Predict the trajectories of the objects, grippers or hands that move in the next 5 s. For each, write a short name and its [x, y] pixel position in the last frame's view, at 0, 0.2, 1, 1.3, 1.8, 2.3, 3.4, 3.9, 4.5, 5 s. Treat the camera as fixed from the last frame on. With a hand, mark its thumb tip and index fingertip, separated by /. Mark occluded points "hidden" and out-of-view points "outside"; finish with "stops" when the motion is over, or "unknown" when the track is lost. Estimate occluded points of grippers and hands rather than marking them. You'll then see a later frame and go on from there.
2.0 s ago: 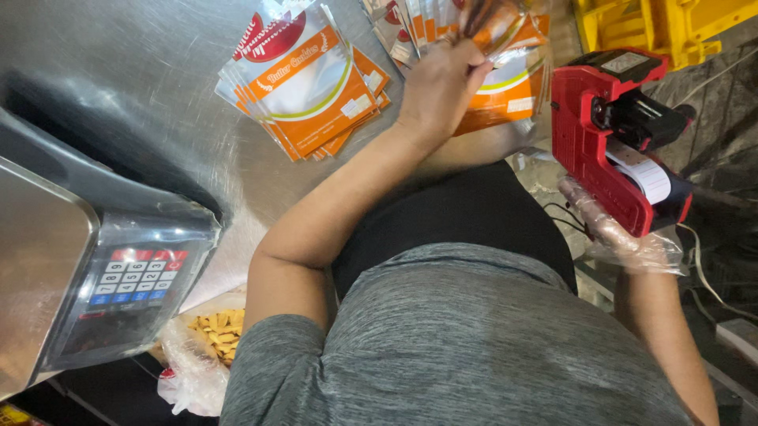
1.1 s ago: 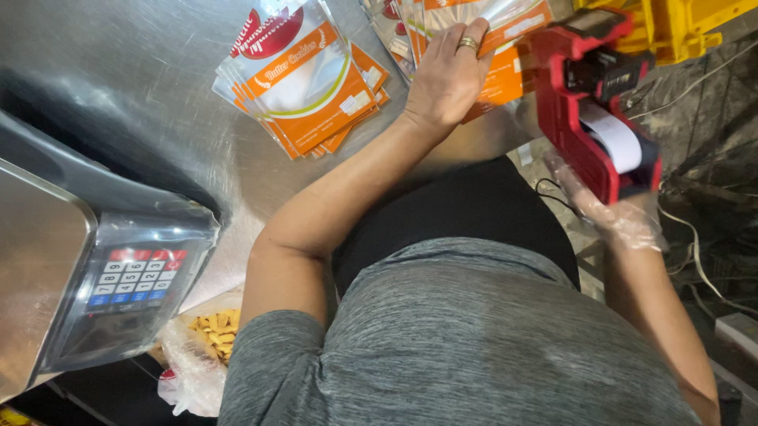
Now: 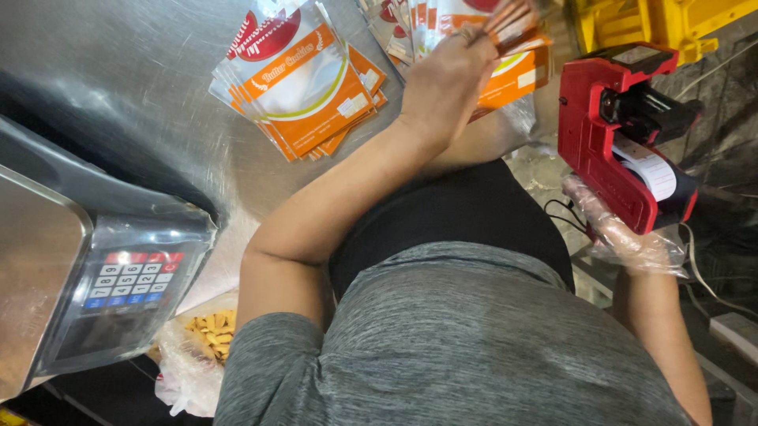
red price label gun: [619, 133] [620, 135] [602, 137] [620, 135] [613, 130] [592, 102] [621, 130] [615, 121] [619, 133] [604, 134]
left hand: [494, 66]/[489, 54] [504, 64]/[485, 58] [488, 79]/[496, 51] [487, 75]/[493, 48] [499, 41]/[484, 37] [482, 62]/[511, 19] [487, 68]/[482, 57] [482, 52]/[500, 15] [490, 81]/[501, 45] [485, 68]/[506, 39]
right hand: [572, 192]/[581, 173] [573, 195]/[587, 168] [584, 198]/[600, 174] [573, 193]/[590, 157] [569, 191]/[594, 146] [560, 174]/[575, 129] [583, 196]/[599, 147] [561, 173]/[577, 143] [622, 209]/[622, 150] [555, 183]/[580, 146]

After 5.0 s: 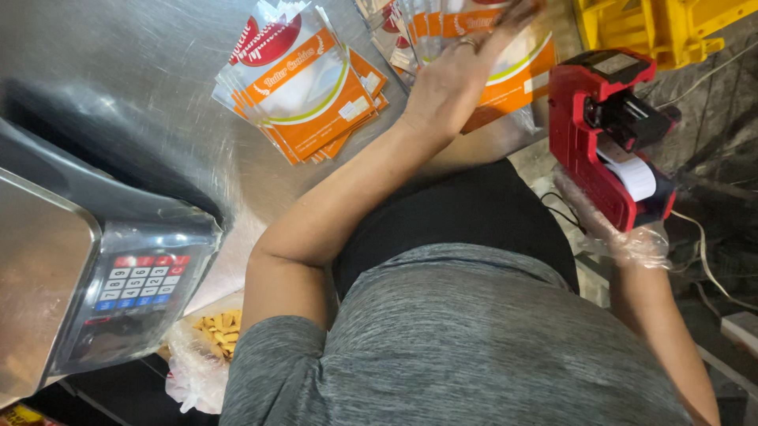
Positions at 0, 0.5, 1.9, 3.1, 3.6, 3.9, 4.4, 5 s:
red price label gun: [606, 134] [617, 140] [624, 122] [574, 99] [630, 127] [617, 117] [583, 96] [622, 120]
bunch of orange cookie pouches: [480, 21] [471, 24] hidden [279, 92] stops
bunch of orange cookie pouches: hidden hidden [480, 57] [465, 36] [467, 23] [462, 26] stops
left hand: [484, 69]/[505, 40] [484, 75]/[481, 62] [342, 55]/[358, 36] [479, 90]/[475, 44] [480, 101]/[472, 70] [470, 51]/[458, 40] [473, 80]/[483, 36] [468, 65]/[463, 60]
right hand: [557, 183]/[582, 146] [586, 197]/[610, 157] [581, 189]/[582, 167] [550, 168]/[580, 121] [597, 198]/[608, 151] [578, 186]/[591, 138] [582, 175]/[614, 137] [581, 182]/[589, 152]

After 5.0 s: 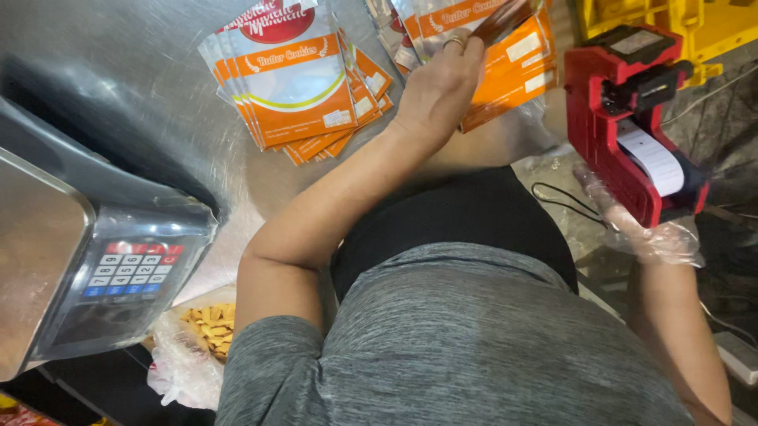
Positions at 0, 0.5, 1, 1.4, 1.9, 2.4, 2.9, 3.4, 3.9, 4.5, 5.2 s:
red price label gun: [628, 121] [593, 101] [623, 129] [588, 119] [621, 132] [612, 125] [600, 106] [628, 127] [628, 122] [615, 120] [616, 119]
left hand: [477, 59]/[472, 53] [469, 74]/[478, 40] [473, 71]/[485, 39] [492, 91]/[489, 52] [477, 78]/[484, 58] [473, 52]/[489, 19] [485, 58]/[505, 16] [488, 68]/[490, 49] [481, 73]/[475, 52] [497, 47]/[479, 40] [500, 61]/[490, 33]
right hand: [584, 182]/[593, 152] [602, 184]/[621, 148] [585, 192]/[597, 156] [615, 163]/[600, 128] [577, 192]/[596, 157] [579, 178]/[587, 140] [578, 171]/[601, 143] [588, 194]/[605, 148] [577, 186]/[587, 157] [560, 176]/[576, 141] [616, 197]/[641, 181]

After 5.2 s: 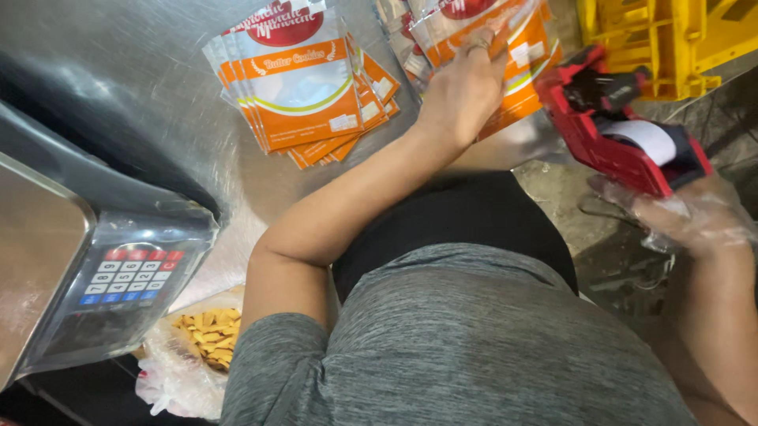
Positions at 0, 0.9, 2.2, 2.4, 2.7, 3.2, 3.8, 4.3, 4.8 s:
red price label gun: [614, 123] [616, 114] [590, 88] [590, 97] [656, 100] [627, 102] [646, 105] [631, 118] [580, 73]
bunch of orange cookie pouches: [483, 30] [481, 26] [476, 31] [471, 29] [355, 29] [298, 73] [309, 69] stops
bunch of orange cookie pouches: hidden hidden hidden hidden [473, 29] [473, 29] [472, 15] [479, 15] [463, 13]
left hand: [500, 66]/[490, 38] [492, 76]/[500, 48] [470, 54]/[477, 30] [466, 52]/[472, 27] [384, 15]/[387, 16] [342, 156]/[346, 115] [476, 71]/[481, 27] [491, 34]/[479, 31] [473, 57]/[481, 32]
right hand: [614, 199]/[638, 184] [611, 189]/[631, 145] [576, 155]/[580, 110] [596, 165]/[609, 144] [617, 174]/[611, 158] [586, 176]/[580, 159] [588, 168]/[591, 169] [585, 178]/[599, 142] [580, 148]/[605, 132]

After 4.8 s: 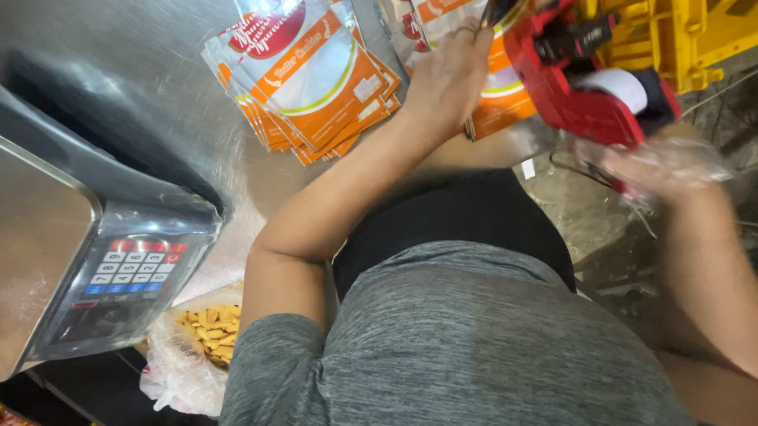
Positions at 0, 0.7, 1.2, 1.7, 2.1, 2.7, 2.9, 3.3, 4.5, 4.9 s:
red price label gun: [583, 73] [633, 115] [631, 111] [626, 113] [606, 92] [648, 113] [632, 112] [578, 75] [585, 83] [635, 119]
bunch of orange cookie pouches: [464, 14] [478, 12] [485, 27] [479, 16] [471, 17] [482, 16] [478, 15] [473, 9] [483, 17] [474, 18]
left hand: [475, 57]/[482, 33] [484, 46]/[478, 37] [497, 79]/[500, 49] [496, 38]/[486, 34] [497, 34]/[495, 13] [494, 63]/[500, 33] [484, 61]/[488, 41] [476, 44]/[498, 6] [496, 64]/[493, 42] [486, 67]/[506, 44]
right hand: [583, 149]/[608, 132] [601, 188]/[603, 155] [593, 186]/[594, 163] [588, 190]/[590, 161] [575, 164]/[595, 115] [615, 185]/[611, 170] [601, 189]/[614, 146] [600, 142]/[598, 121] [556, 157]/[564, 120] [623, 194]/[630, 137]

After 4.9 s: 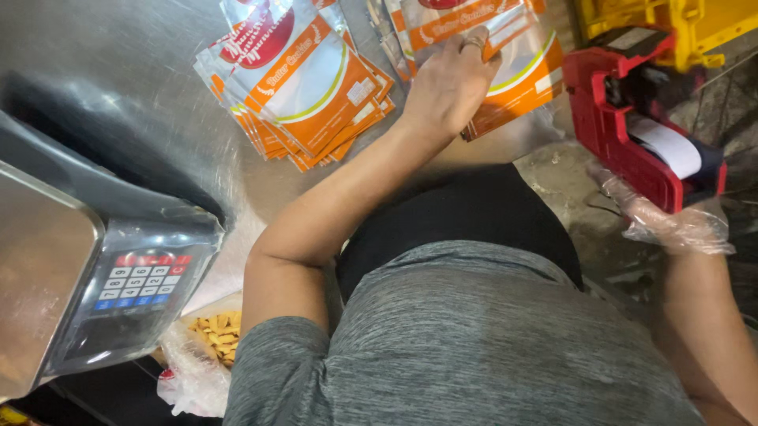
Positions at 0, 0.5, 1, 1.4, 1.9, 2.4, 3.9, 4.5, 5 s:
red price label gun: [634, 118] [642, 136] [647, 123] [659, 119] [622, 120] [640, 116] [619, 115] [617, 111] [582, 78]
bunch of orange cookie pouches: [464, 24] [459, 23] [280, 71] [284, 83] stops
bunch of orange cookie pouches: hidden [513, 69] [513, 69] [498, 51] [490, 40] [478, 34] [480, 33] [470, 25] [464, 18]
left hand: [479, 72]/[499, 48] [453, 56]/[485, 28] [323, 113]/[327, 61] [500, 104]/[503, 52] [499, 104]/[517, 42] [498, 91]/[491, 64] [486, 84]/[484, 72] [485, 90]/[492, 60] [471, 60]/[493, 29]
right hand: [623, 195]/[629, 136] [623, 199]/[641, 150] [608, 194]/[613, 162] [605, 185]/[616, 160] [588, 180]/[604, 134] [619, 184]/[636, 157] [607, 189]/[608, 143] [585, 178]/[603, 132] [575, 158]/[586, 111]

